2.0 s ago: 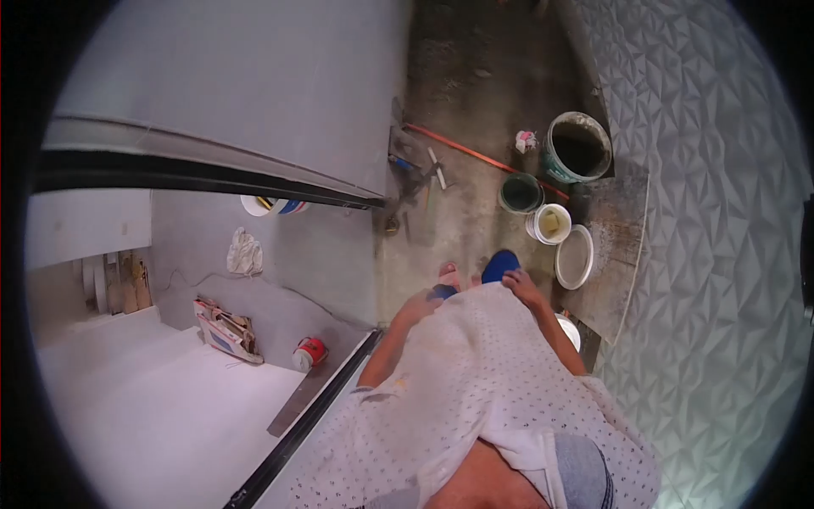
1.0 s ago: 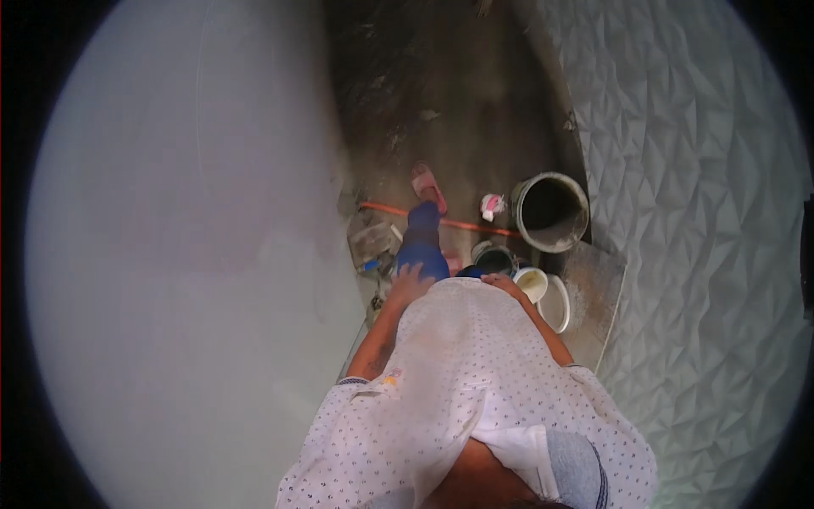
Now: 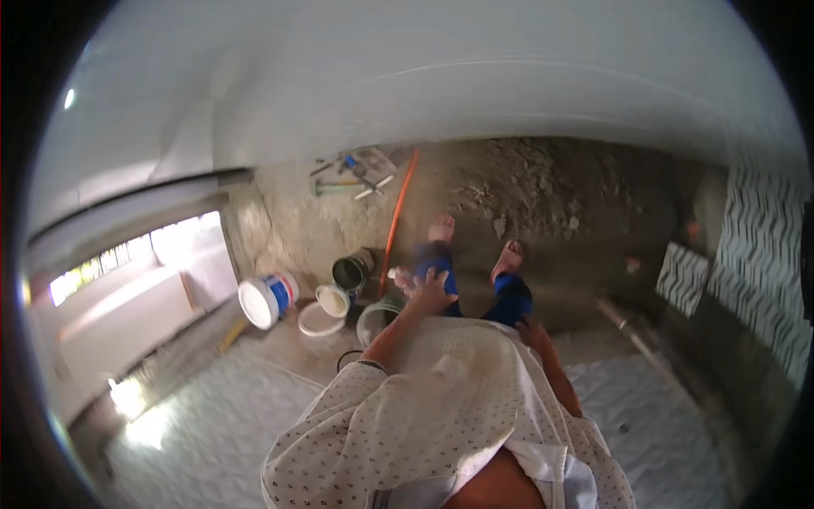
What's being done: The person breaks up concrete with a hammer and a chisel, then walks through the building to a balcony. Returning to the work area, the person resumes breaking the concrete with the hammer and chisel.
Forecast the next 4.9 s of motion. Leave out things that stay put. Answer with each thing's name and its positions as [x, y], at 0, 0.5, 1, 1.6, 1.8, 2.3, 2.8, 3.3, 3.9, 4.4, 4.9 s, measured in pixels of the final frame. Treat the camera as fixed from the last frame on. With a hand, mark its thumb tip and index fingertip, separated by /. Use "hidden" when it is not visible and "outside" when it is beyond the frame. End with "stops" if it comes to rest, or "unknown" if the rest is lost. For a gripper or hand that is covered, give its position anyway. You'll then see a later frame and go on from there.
claw hammer with black grip: [364, 181] [364, 181] [364, 181] [350, 181] [353, 196] [418, 215] [426, 228] [424, 240] [393, 240] [427, 227] [440, 237]
chisel with white pipe handle: [373, 187] [373, 187] [373, 187] [381, 193] [408, 198] [449, 164] [457, 200] [452, 203] [462, 196] [463, 193] [480, 175]
left hand: [455, 299]/[444, 273] [399, 239]/[396, 241] [382, 190]/[373, 193] [355, 185]/[357, 188] [365, 201]/[366, 204] [428, 223]/[426, 224] [429, 231]/[431, 235] [430, 242]/[431, 247] [407, 237]/[410, 239] [434, 229]/[438, 234] [442, 242]/[440, 248]
right hand: [516, 324]/[521, 314] [482, 250]/[487, 241] [388, 191]/[383, 184] [393, 193]/[392, 190] [423, 206]/[425, 200] [460, 176]/[465, 174] [467, 201]/[473, 198] [463, 207]/[468, 202] [467, 198]/[478, 192] [471, 201]/[478, 198] [472, 173]/[476, 179]

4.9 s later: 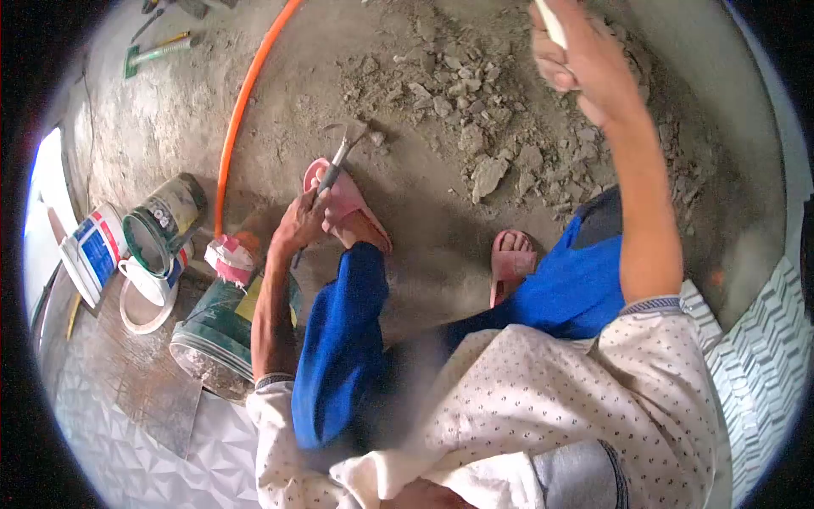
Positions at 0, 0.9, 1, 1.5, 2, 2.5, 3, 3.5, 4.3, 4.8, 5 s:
claw hammer with black grip: [331, 174] [399, 110] [373, 128] [273, 158] [389, 95] [368, 161] [388, 138] [438, 116] [381, 142] [471, 102] [370, 147]
chisel with white pipe handle: [549, 19] [423, 6] [412, 36] [460, 16] [557, 0] [608, 32] [580, 24] [609, 30] [662, 71] [701, 81] [762, 150]
left hand: [330, 193]/[326, 204] [393, 135]/[375, 155] [373, 146]/[361, 163] [289, 170]/[293, 183] [392, 105]/[382, 130] [368, 168]/[353, 175] [387, 147]/[361, 170] [435, 125]/[408, 150] [386, 149]/[358, 168] [474, 119]/[449, 121] [384, 161]/[358, 166]
right hand: outside/[532, 24] [453, 37]/[468, 45] [457, 55]/[479, 66] [498, 34]/[518, 42] [577, 35]/[592, 58] [631, 74]/[627, 100] [607, 65]/[613, 84] [619, 64]/[606, 67] [669, 98]/[645, 118] [707, 113]/[678, 131] [771, 169]/[734, 163]

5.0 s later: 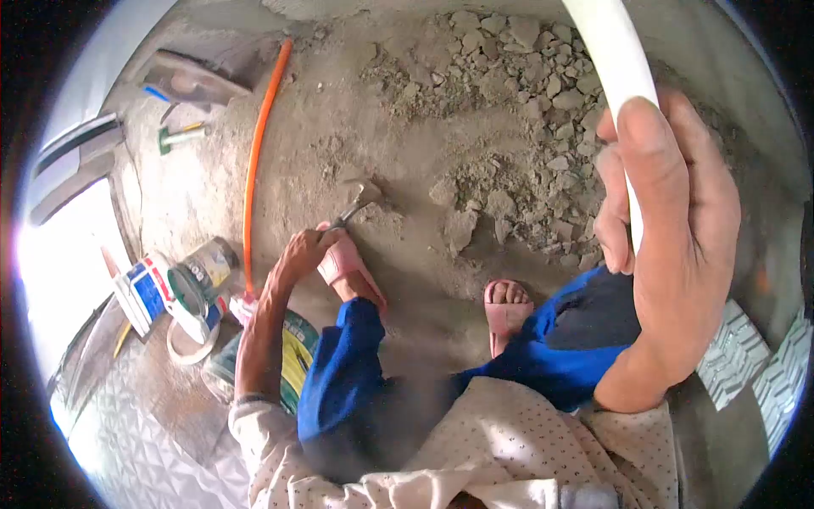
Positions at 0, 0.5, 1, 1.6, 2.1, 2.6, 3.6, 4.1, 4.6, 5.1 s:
claw hammer with black grip: [343, 218] [407, 211] [446, 244] [451, 268] [573, 222] [476, 253] [415, 216] [470, 203] [474, 206] [472, 190]
chisel with white pipe handle: [617, 57] [757, 166] hidden [596, 304] [620, 252] [585, 309] [567, 218] [554, 212] stops
left hand: [346, 230]/[335, 235] [413, 227]/[402, 229] [441, 262]/[434, 249] [443, 282]/[441, 269] [561, 239]/[548, 219] [465, 277]/[467, 259] [414, 240]/[405, 243] [463, 223]/[450, 209] [472, 219]/[451, 211] [466, 207]/[447, 200]
right hand: [642, 79]/[599, 127] [757, 182]/[718, 179] [762, 423]/[755, 397] [576, 324]/[565, 325] [614, 285]/[597, 285] [568, 333]/[562, 338] [577, 257]/[585, 264] [568, 238]/[588, 242] [568, 242]/[585, 253] [571, 240]/[590, 256]

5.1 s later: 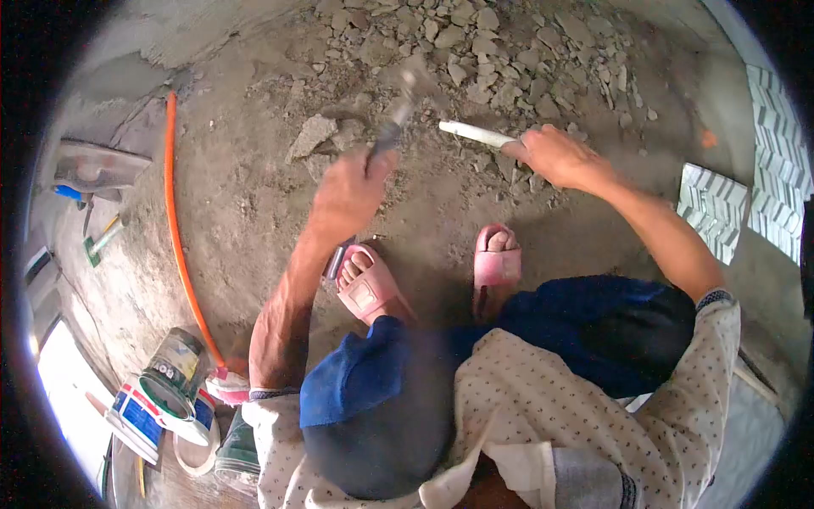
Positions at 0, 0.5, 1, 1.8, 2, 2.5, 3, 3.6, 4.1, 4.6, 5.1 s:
claw hammer with black grip: [387, 137] [371, 116] [377, 91] [402, 170] [320, 108] [321, 131] [328, 140] [419, 193] [419, 193] [414, 189] [424, 193]
chisel with white pipe handle: [480, 135] [485, 140] [489, 145] [494, 156] [494, 160] [497, 164] [498, 164] [499, 167] [504, 171] stops
left hand: [388, 155]/[367, 162] [376, 135]/[360, 152] [383, 114]/[368, 131] [399, 192]/[383, 184] [360, 128]/[359, 140] [367, 146]/[366, 156] [368, 153]/[358, 152] [413, 202]/[397, 201] [410, 199]/[394, 200] [410, 208]/[392, 205] [425, 208]/[405, 211]
right hand: [510, 148]/[536, 158] [511, 158]/[536, 165] [516, 164]/[539, 174] [523, 174]/[539, 182] [527, 182]/[542, 188] [529, 185]/[547, 190] [529, 187]/[547, 189] [528, 188]/[548, 193] [530, 191]/[548, 191] [528, 192]/[547, 195] [535, 193]/[555, 198]

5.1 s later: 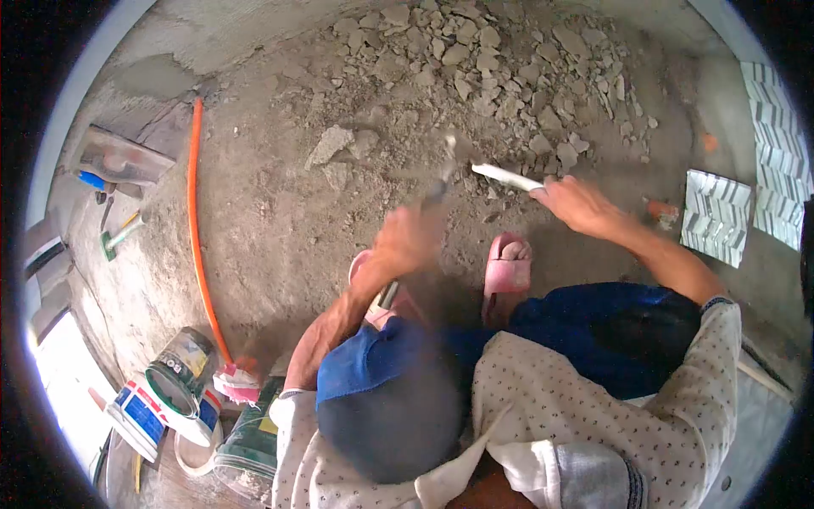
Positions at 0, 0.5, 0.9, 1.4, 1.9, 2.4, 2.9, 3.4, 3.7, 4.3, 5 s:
claw hammer with black grip: [434, 195] [428, 188] [437, 198] [434, 193] [429, 192] [344, 170] [305, 144] [338, 139] [313, 134] [355, 165] [308, 152]
chisel with white pipe handle: [509, 178] [511, 178] [512, 179] [513, 181] [518, 183] [452, 140] [451, 142] stops
left hand: [434, 208]/[416, 212] [433, 208]/[415, 205] [437, 216]/[428, 210] [434, 210]/[425, 207] [435, 206]/[425, 207] [352, 179]/[356, 204] [332, 149]/[325, 159] [357, 146]/[344, 166] [326, 146]/[332, 168] [360, 177]/[348, 179] [332, 159]/[338, 170]
right hand: [537, 193]/[557, 199] [537, 196]/[554, 197] [534, 196]/[554, 199] [538, 194]/[556, 199] [545, 198]/[562, 201] [486, 161]/[503, 160] [480, 159]/[501, 160] [481, 159]/[504, 164] [481, 164]/[502, 165] [476, 160]/[493, 158] [472, 160]/[501, 160]

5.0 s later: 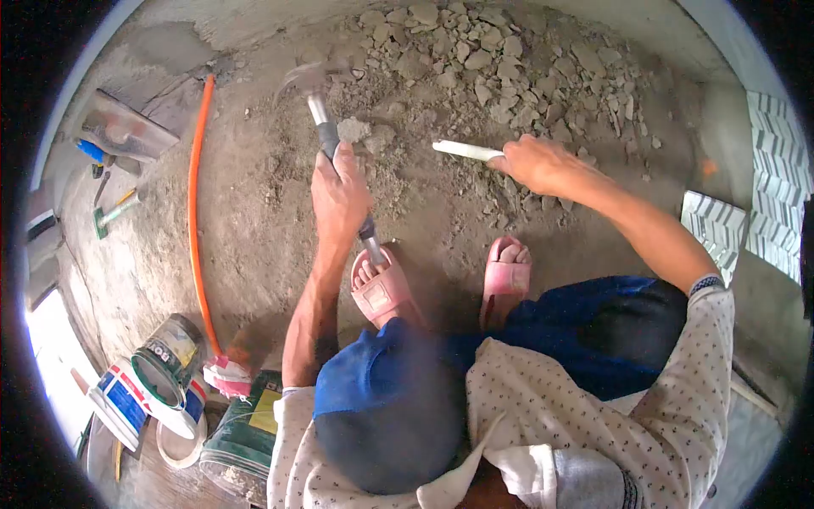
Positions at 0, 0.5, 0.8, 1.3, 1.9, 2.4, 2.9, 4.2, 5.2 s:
claw hammer with black grip: [329, 140] [395, 177] [392, 162] [373, 148] [420, 166] [426, 166] [419, 146] [399, 171] [385, 158]
chisel with white pipe handle: [471, 151] [475, 154] [483, 157] [494, 163] [498, 172] [499, 173] [500, 176] [491, 172] [492, 171]
left hand: [355, 150]/[357, 162] [400, 196]/[388, 196] [401, 177]/[385, 183] [381, 160]/[367, 172] [424, 178]/[396, 183] [432, 174]/[406, 175] [433, 161]/[410, 165] [401, 187]/[385, 194] [405, 176]/[391, 180]
right hand: [493, 165]/[518, 168] [498, 166]/[525, 171] [508, 169]/[534, 178] [520, 183]/[539, 194] [526, 195]/[536, 193] [526, 194]/[539, 195] [526, 199]/[540, 198] [514, 190]/[524, 190] [514, 188]/[534, 193]

